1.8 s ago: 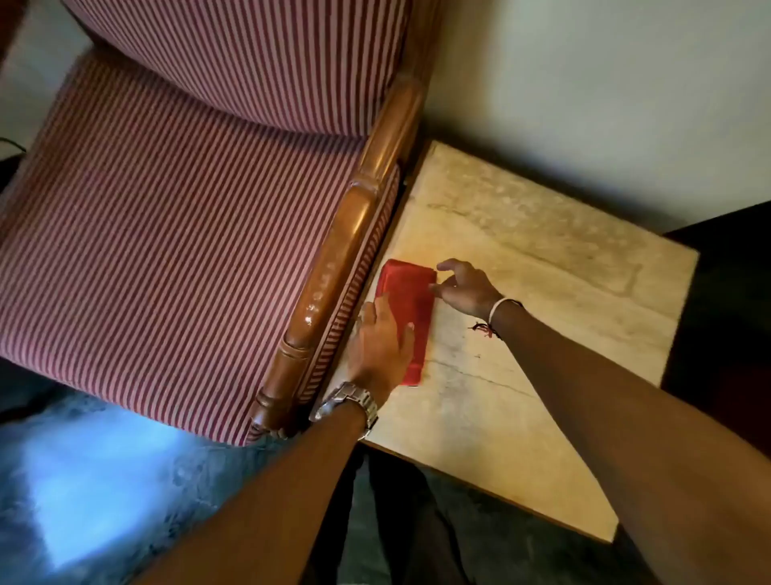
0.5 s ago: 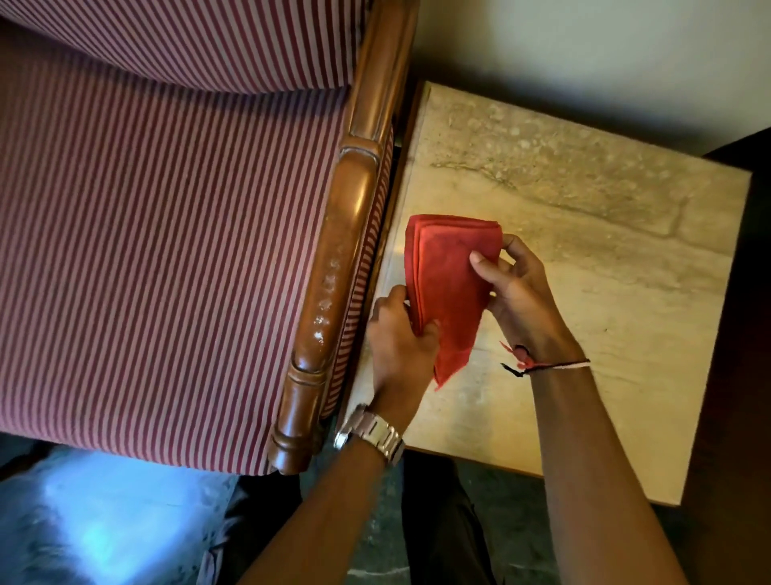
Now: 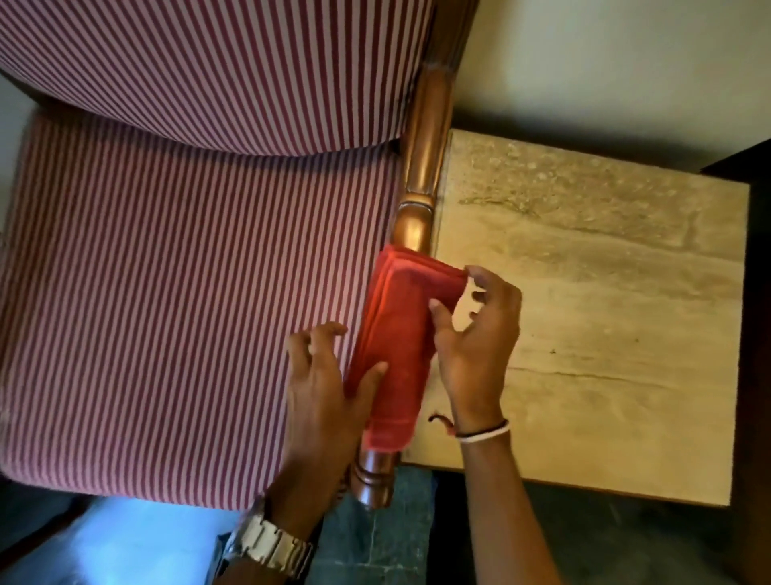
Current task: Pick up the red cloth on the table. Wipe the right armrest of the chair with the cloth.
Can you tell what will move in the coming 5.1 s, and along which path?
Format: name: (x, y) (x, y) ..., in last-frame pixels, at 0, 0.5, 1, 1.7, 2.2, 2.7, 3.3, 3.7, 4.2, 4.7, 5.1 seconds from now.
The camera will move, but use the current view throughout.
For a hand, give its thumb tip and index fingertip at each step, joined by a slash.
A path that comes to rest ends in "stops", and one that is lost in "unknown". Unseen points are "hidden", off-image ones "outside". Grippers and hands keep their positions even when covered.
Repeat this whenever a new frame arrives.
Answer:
folded red cloth: (400, 344) (396, 300) (390, 337) (411, 229) (414, 212) (413, 197) (409, 247) (415, 209) (412, 234) (404, 298) (398, 342)
left hand: (380, 360)/(342, 325) (341, 308)/(332, 270) (328, 310)/(321, 270) (327, 310)/(322, 269) (327, 312)/(316, 269) (328, 318)/(312, 272) (325, 318)/(312, 272) (326, 318)/(312, 272) (325, 318)/(311, 273) (325, 318)/(311, 273) (329, 306)/(347, 307)
right hand: (431, 296)/(465, 271) (370, 265)/(402, 220) (368, 305)/(400, 262) (390, 199)/(414, 143) (395, 176)/(429, 127) (395, 181)/(407, 114) (385, 234)/(407, 173) (388, 188)/(414, 129) (377, 222)/(408, 159) (366, 282)/(401, 225) (457, 301)/(469, 278)

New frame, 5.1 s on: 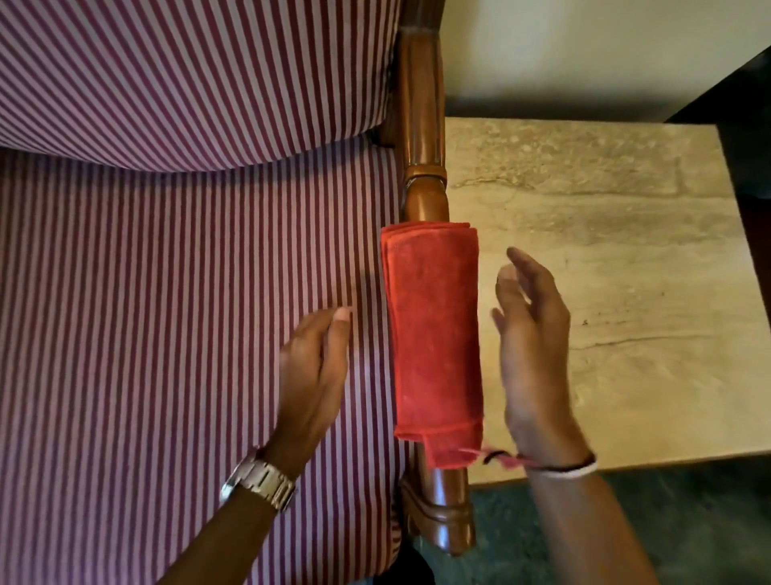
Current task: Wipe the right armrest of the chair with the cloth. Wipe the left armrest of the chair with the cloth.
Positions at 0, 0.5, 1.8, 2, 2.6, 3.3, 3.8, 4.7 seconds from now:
folded red cloth: (434, 340) (350, 326) outside outside outside outside outside outside
left hand: (346, 313)/(362, 315) (300, 349)/(291, 315) outside outside outside outside outside outside
right hand: (501, 271)/(504, 244) (365, 283)/(357, 243) (72, 324)/(99, 273) stops

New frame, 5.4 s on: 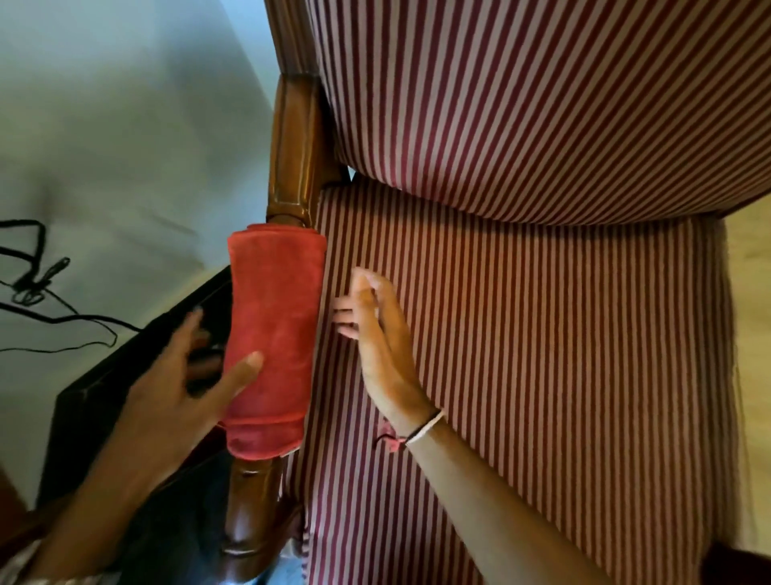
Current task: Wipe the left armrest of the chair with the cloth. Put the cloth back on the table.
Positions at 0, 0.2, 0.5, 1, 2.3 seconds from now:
folded red cloth: (272, 339) (270, 337) (292, 348) (483, 390) outside
left hand: (260, 348)/(211, 303) (244, 396)/(238, 361) (295, 407)/(284, 368) (503, 450)/(487, 400) outside
right hand: (353, 287)/(345, 272) (294, 312)/(301, 293) (377, 329)/(374, 303) (489, 332)/(496, 309) outside

